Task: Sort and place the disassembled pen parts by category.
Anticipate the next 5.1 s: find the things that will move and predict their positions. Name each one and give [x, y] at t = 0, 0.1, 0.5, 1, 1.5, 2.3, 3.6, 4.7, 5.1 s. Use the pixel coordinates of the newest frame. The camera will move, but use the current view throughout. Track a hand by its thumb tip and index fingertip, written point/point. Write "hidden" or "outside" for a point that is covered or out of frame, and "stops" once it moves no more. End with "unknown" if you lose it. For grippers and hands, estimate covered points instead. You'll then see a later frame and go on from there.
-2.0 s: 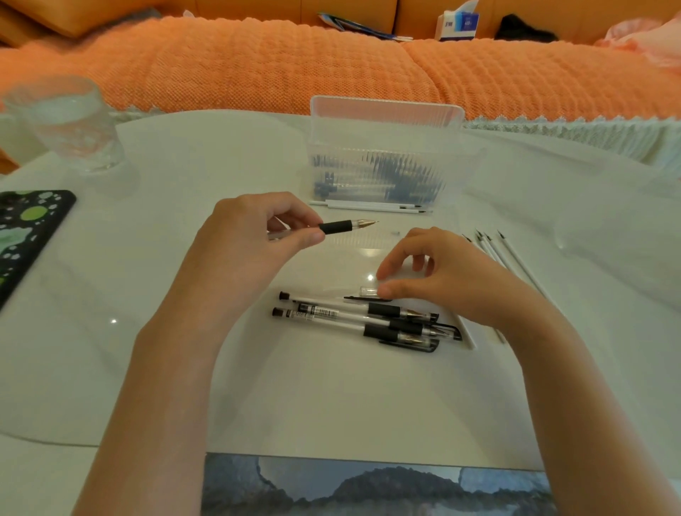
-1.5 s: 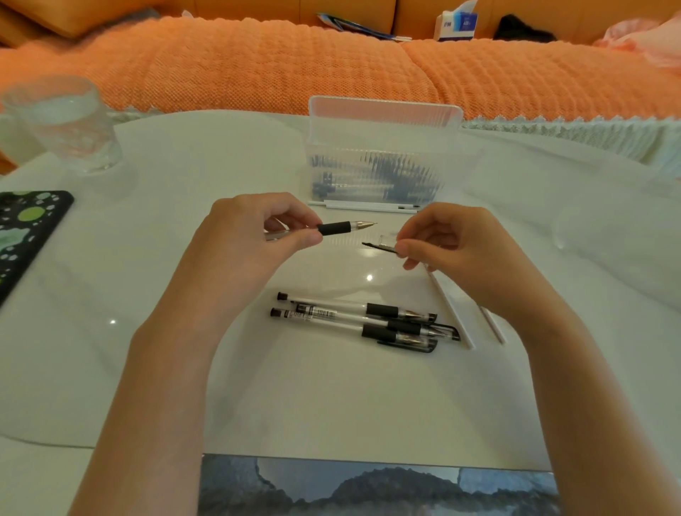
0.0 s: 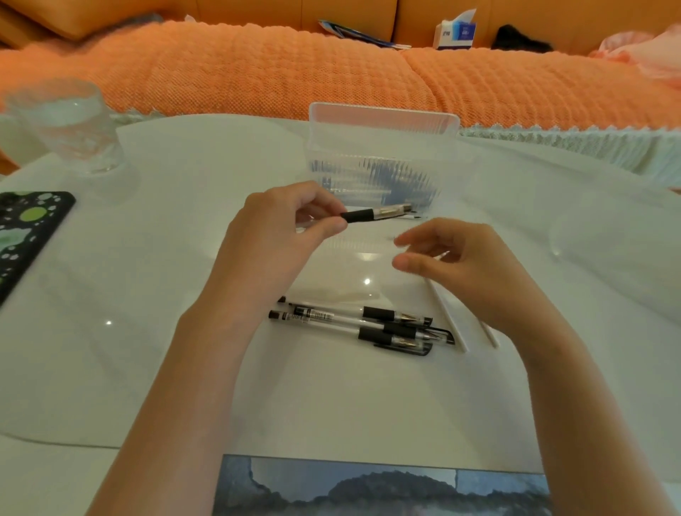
clear gel pen with black grip: [346, 217] [343, 210] [384, 137] hidden hidden hidden hidden hidden hidden
clear pen cap with black clip: [393, 212] [390, 203] [422, 137] hidden hidden hidden hidden hidden hidden
clear gel pen with black grip: [349, 310] [349, 310] [351, 309] [355, 284] [379, 242] [342, 265] [353, 256] [316, 248] [327, 259]
clear pen cap with black clip: [413, 319] [413, 319] [410, 300] [406, 275] [402, 249] [389, 260] [391, 244] [381, 283] [376, 292]
silver cone pen tip: hidden hidden hidden hidden hidden hidden hidden [353, 233] [370, 259]
left hand: [350, 220]/[350, 215] [347, 213]/[347, 205] [384, 137]/[384, 128] [382, 139]/[379, 145] [408, 265]/[410, 231] [400, 248]/[386, 258] [400, 242]/[387, 253] [350, 248]/[338, 231] [371, 268]/[364, 255]
right hand: [389, 258]/[391, 244] [387, 282]/[388, 276] [381, 312]/[381, 299] [385, 285]/[385, 285] [400, 240]/[400, 241] [393, 249]/[385, 254] [399, 239]/[389, 248] [381, 285]/[374, 278] [366, 255]/[362, 255]

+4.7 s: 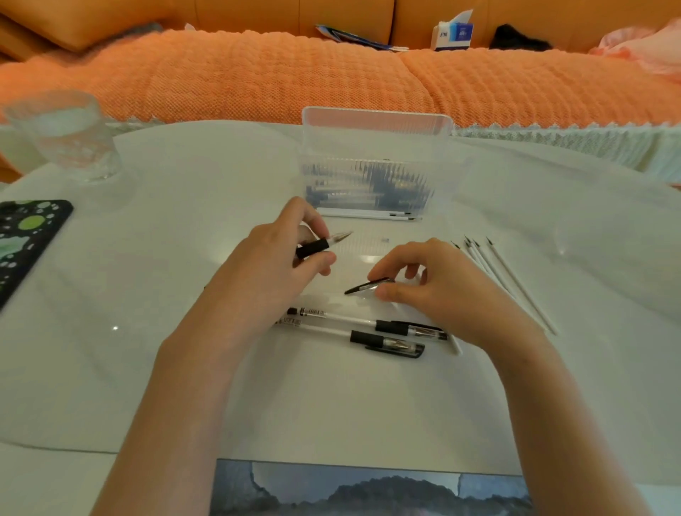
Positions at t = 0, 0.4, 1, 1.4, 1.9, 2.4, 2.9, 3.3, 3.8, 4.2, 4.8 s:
clear gel pen with black grip: [305, 251] [316, 263] [323, 260] [324, 259] [325, 257] [331, 235] [334, 235] [347, 243] [338, 247] [334, 249] [327, 245]
silver cone pen tip: [342, 236] [359, 262] [370, 256] [373, 253] [378, 251] [377, 263] [355, 286] stops
white pen refill: hidden hidden hidden hidden hidden [360, 221] [363, 214] [387, 218] [476, 254] hidden hidden
left hand: [341, 251]/[328, 235] [361, 271]/[353, 258] [360, 274]/[351, 235] [362, 269]/[347, 246] [356, 267]/[344, 247] [329, 237]/[334, 234] [336, 240]/[343, 230] [350, 250]/[357, 239] [343, 254]/[350, 245] [337, 253]/[346, 248] [330, 250]/[339, 246]
right hand: [372, 287]/[365, 280] [355, 257]/[352, 258] [364, 256]/[365, 254] [368, 255]/[369, 252] [373, 252]/[371, 246] [374, 263]/[374, 264] [373, 226]/[365, 229] [414, 195]/[400, 202] [471, 201]/[463, 207] [449, 224]/[448, 226] [413, 217]/[402, 204]

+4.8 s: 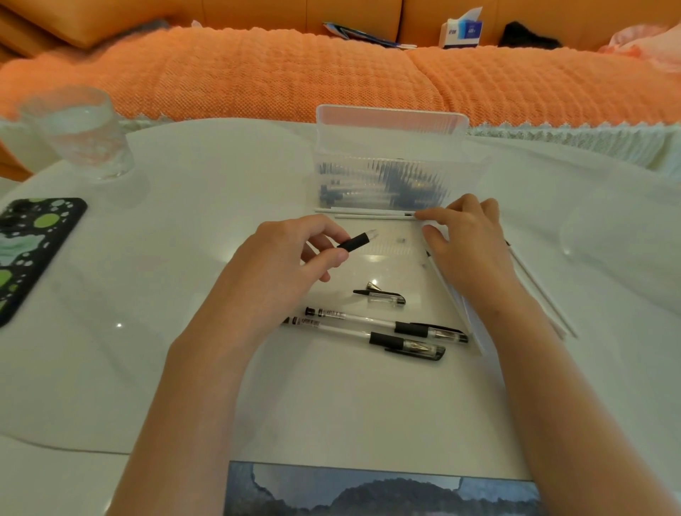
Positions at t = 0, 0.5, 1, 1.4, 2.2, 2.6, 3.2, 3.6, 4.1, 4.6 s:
clear gel pen with black grip: [347, 246] [340, 241] [312, 223] [310, 223] [330, 246] [338, 254] [331, 258] [319, 255] stops
white pen refill: [375, 217] [393, 233] [396, 205] [390, 215] [381, 241] [379, 249] [378, 249] [367, 243] [362, 241] [360, 244]
left hand: [349, 251]/[359, 247] [339, 244]/[351, 238] [311, 228]/[324, 221] [309, 229]/[322, 221] [336, 248]/[352, 237] [352, 257]/[368, 246] [378, 246]/[375, 253] [361, 247]/[361, 249] [352, 246]/[359, 239] [348, 252]/[348, 244]
right hand: [430, 218]/[418, 204] [429, 225]/[427, 228] [447, 215]/[443, 219] [442, 223]/[440, 228] [409, 234]/[403, 228] [381, 248]/[382, 248] [379, 250]/[386, 248] [411, 278]/[411, 277] [376, 273]/[376, 275] [365, 282]/[367, 282]

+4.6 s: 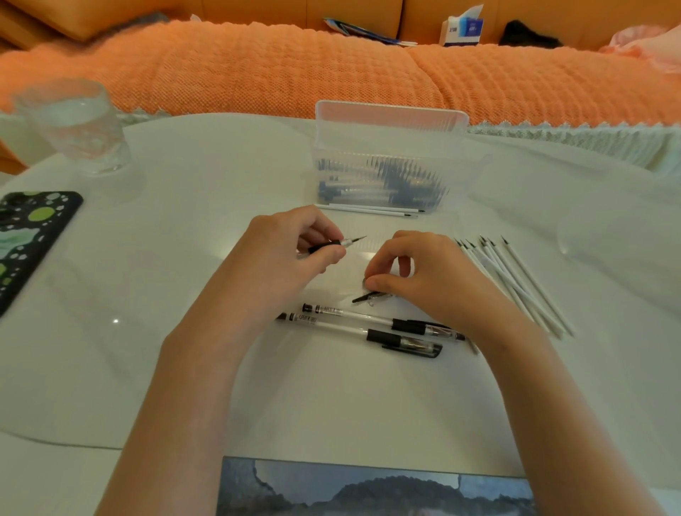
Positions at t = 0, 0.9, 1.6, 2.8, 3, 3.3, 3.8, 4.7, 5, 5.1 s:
clear gel pen with black grip: [315, 249] [317, 253] [319, 254] [327, 252] [348, 250] [311, 247] [341, 245] [351, 244] [332, 235] [335, 235]
silver cone pen tip: [366, 283] [372, 254] [373, 254] [365, 250] [368, 247] [369, 245] [372, 243] [374, 242] [371, 231] [373, 230]
white pen refill: [358, 239] [360, 252] [362, 253] hidden hidden hidden hidden hidden hidden hidden
left hand: [346, 248]/[346, 240] [354, 256]/[355, 249] [356, 259]/[357, 249] [371, 257]/[362, 234] [351, 238]/[353, 261] [363, 236]/[359, 224] [357, 225]/[358, 235] [353, 245]/[353, 239] [339, 237]/[339, 234] [341, 237]/[339, 234]
right hand: [362, 279]/[364, 279] [372, 254]/[370, 252] [373, 253]/[371, 250] [358, 249]/[363, 250] [364, 245]/[371, 249] [369, 239]/[371, 248] [370, 236]/[374, 249] [372, 235]/[375, 246] [373, 297]/[369, 280] [372, 303]/[370, 290]

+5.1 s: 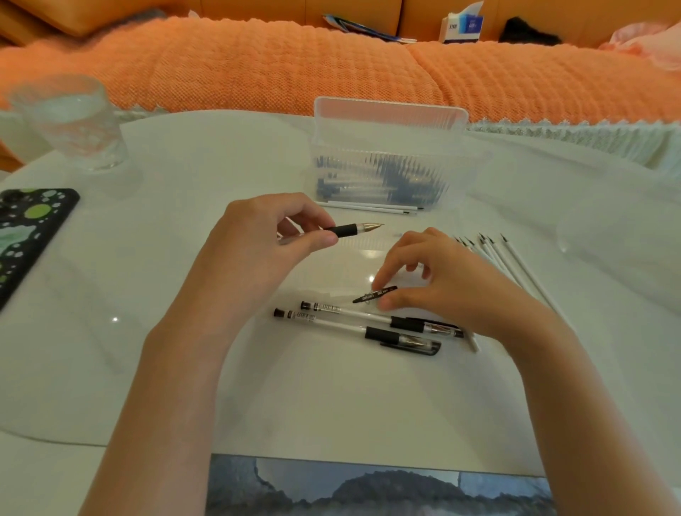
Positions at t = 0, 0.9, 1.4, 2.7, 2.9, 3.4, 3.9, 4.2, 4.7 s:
clear gel pen with black grip: [333, 232] [356, 240] [367, 242] [389, 151] hidden hidden hidden hidden hidden
clear pen cap with black clip: [379, 294] [386, 237] [395, 239] [415, 152] hidden hidden hidden hidden hidden
clear gel pen with black grip: [379, 318] [379, 318] [379, 318] [379, 318] [379, 318] [379, 318] [382, 291] [366, 272] [359, 263]
clear pen cap with black clip: [444, 329] [444, 329] [444, 329] [444, 329] [444, 329] [444, 329] [424, 297] [407, 275] [399, 259]
left hand: [340, 234]/[338, 230] [355, 243]/[358, 241] [364, 241]/[372, 243] [386, 145]/[388, 148] [396, 120]/[392, 130] [419, 285]/[414, 274] [395, 304]/[397, 292] [378, 277]/[384, 271] [406, 268]/[402, 266]
right hand: [371, 301]/[369, 288] [386, 243]/[383, 235] [394, 245]/[392, 236] [396, 253]/[387, 253] [402, 254]/[392, 256] [403, 273]/[400, 273] [406, 270]/[403, 273] [403, 276]/[401, 274] [399, 260]/[398, 261]

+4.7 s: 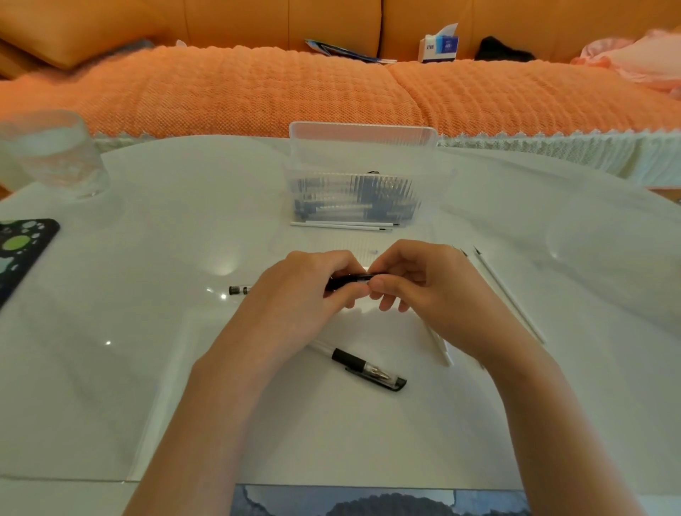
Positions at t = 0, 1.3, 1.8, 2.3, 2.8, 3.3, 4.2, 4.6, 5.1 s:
clear gel pen with black grip: [331, 283] [314, 279] [308, 277] [319, 274] [305, 261] [311, 258] [334, 252] [328, 258] [322, 259]
clear pen cap with black clip: [369, 278] [373, 333] stops
silver cone pen tip: hidden [355, 277] [357, 278] [367, 272] [366, 280] [319, 292] stops
white pen refill: hidden hidden hidden hidden [349, 246] [350, 242] [369, 233] [463, 276] hidden
left hand: [375, 286]/[373, 284] [355, 286]/[348, 273] [357, 279]/[356, 283] [357, 282]/[341, 268] [333, 257]/[340, 249] [337, 256]/[341, 248] [347, 255]/[349, 250] [338, 261]/[340, 259] [332, 260]/[334, 262]
right hand: [370, 278]/[368, 279] [352, 273]/[349, 266] [354, 278]/[351, 283] [363, 277]/[361, 273] [364, 281]/[364, 280] [353, 270]/[352, 269] [396, 214]/[383, 218] [463, 215]/[460, 219] [431, 233]/[426, 226]

